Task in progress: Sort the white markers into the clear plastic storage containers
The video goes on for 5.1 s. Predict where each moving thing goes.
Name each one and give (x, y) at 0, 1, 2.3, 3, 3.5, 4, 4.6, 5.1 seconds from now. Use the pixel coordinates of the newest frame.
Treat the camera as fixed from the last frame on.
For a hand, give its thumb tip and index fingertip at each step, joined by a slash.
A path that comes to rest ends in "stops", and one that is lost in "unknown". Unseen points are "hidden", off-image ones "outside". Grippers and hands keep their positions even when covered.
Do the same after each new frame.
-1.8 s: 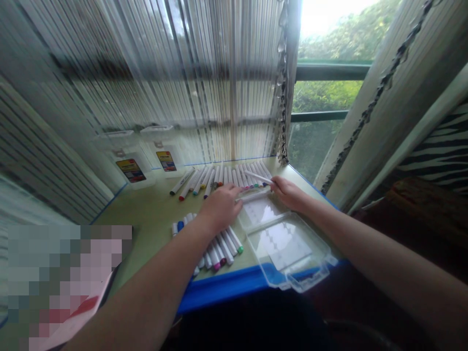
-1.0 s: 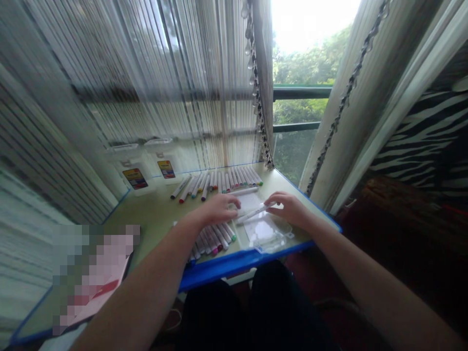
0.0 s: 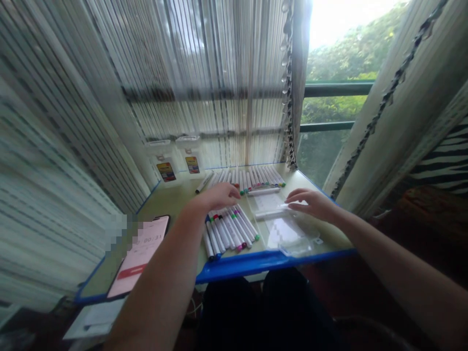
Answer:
white marker with mint green cap: (248, 221) (248, 221) (260, 182) (264, 187) (264, 192) stops
left hand: (233, 203)/(240, 200) (243, 207)/(242, 208) (248, 189)/(246, 177) (255, 191)/(255, 193) (254, 194)/(253, 194) (254, 194)/(251, 195) (252, 196)/(252, 199) (240, 191)/(247, 191)
right hand: (287, 206)/(284, 206) (270, 202)/(268, 205) (273, 184)/(268, 182) (278, 189)/(273, 188) (278, 191)/(274, 190) (275, 192)/(273, 193) (275, 192)/(273, 193) (279, 188)/(275, 189)

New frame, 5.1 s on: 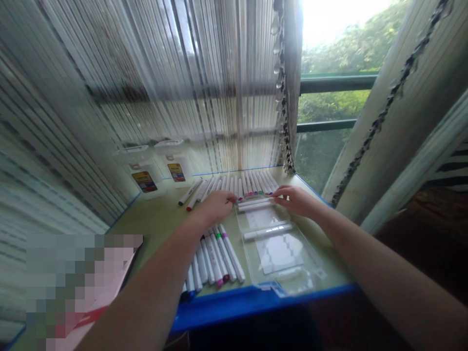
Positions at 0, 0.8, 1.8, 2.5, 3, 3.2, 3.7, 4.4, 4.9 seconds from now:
white marker with purple cap: (233, 255) (229, 244) (257, 193) (258, 197) (261, 208) stops
left hand: (229, 204)/(237, 203) (218, 221)/(222, 213) (249, 200)/(253, 196) (247, 203)/(246, 202) (244, 213)/(245, 207) (244, 213)/(244, 212) (241, 213)/(242, 212) (242, 215)/(242, 215) (242, 211)/(243, 212)
right hand: (275, 199)/(269, 199) (231, 260)/(238, 257) (267, 193)/(267, 196) (272, 198)/(271, 197) (277, 203)/(277, 204) (276, 204)/(276, 203) (276, 206)/(276, 206) stops

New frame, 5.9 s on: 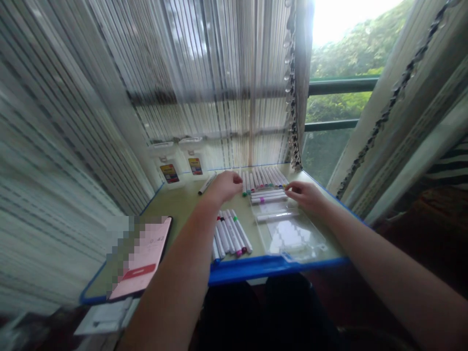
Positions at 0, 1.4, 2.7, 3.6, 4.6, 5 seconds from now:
white marker with green cap: (242, 232) (260, 201) (273, 201) stops
left hand: (244, 188)/(244, 187) (242, 207)/(244, 205) (258, 206)/(254, 204) stops
right hand: (287, 194)/(286, 195) (274, 197)/(271, 187) (287, 200)/(285, 201) (287, 200)/(285, 200) (288, 200)/(287, 200) (290, 196)/(287, 197)

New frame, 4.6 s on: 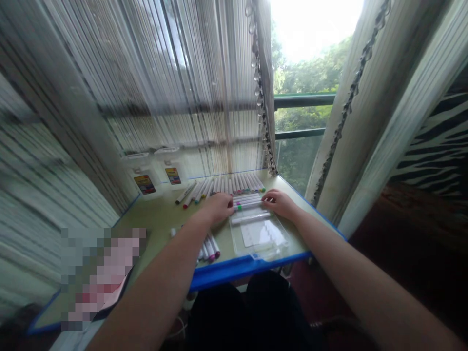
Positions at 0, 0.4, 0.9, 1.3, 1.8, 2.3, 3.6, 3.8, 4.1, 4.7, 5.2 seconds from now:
white marker with green cap: (249, 206) (249, 205) (252, 199) (258, 210) (255, 218) (255, 222) stops
white marker with maroon cap: (214, 245) (214, 245) (214, 245) (214, 245) (214, 245) (214, 245) (214, 245) (214, 245) (213, 235) (238, 197) (246, 197)
left hand: (233, 209)/(231, 210) (234, 209)/(233, 210) (239, 208)/(238, 207) (240, 223)/(239, 222) (239, 227)/(237, 224) (238, 226)/(238, 225) (209, 213)/(212, 211) (203, 220)/(203, 217) (208, 223)/(204, 222) (226, 202)/(227, 201) (234, 205)/(236, 201)
right hand: (262, 203)/(261, 203) (263, 199)/(261, 200) (265, 192)/(265, 191) (274, 203)/(273, 202) (273, 212)/(270, 214) (272, 216)/(269, 218) (233, 232)/(227, 228) (214, 251)/(213, 252) (222, 247)/(220, 240) (257, 199)/(249, 196) (260, 200)/(259, 196)

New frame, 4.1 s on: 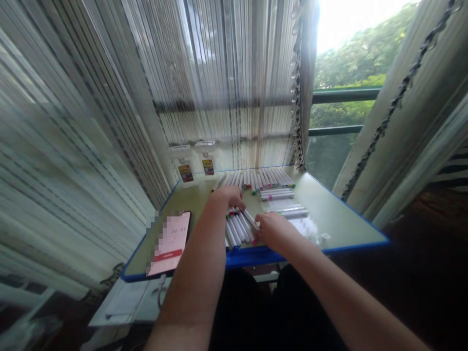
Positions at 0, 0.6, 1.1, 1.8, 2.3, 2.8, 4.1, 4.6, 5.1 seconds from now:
white marker with maroon cap: (250, 219) (273, 187) (280, 188) (280, 197) (281, 197) (281, 198) (282, 197) (282, 197) (285, 190)
left hand: (244, 209)/(239, 208) (260, 192)/(259, 191) (267, 195)/(268, 192) (269, 198)/(267, 197) (267, 200)/(266, 200) (269, 199)/(267, 199) (267, 200)/(264, 201) (269, 200)/(266, 199) (272, 196)/(268, 196)
right hand: (260, 231)/(256, 225) (291, 190)/(283, 188) (294, 192)/(293, 188) (293, 194)/(289, 194) (292, 195)/(288, 194) (290, 195)/(290, 197) (293, 197)/(288, 196) (292, 197)/(290, 197) (295, 191)/(292, 192)

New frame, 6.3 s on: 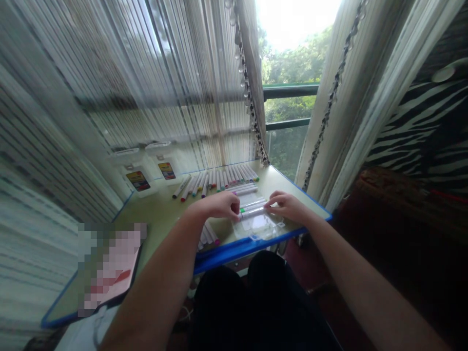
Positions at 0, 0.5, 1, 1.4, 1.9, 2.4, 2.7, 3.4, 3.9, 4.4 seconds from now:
white marker with pink cap: (212, 233) (212, 233) (209, 228) (225, 190) (240, 186) (244, 196) stops
left hand: (238, 220)/(236, 216) (202, 211)/(201, 207) (204, 212)/(206, 209) (217, 191)/(218, 188) (228, 195)/(229, 194) (232, 198)/(231, 195) (231, 198)/(232, 198) stops
right hand: (266, 209)/(264, 209) (237, 223)/(232, 224) (217, 241)/(213, 237) (243, 193)/(235, 194) (254, 188)/(252, 184) (256, 191)/(254, 191) stops

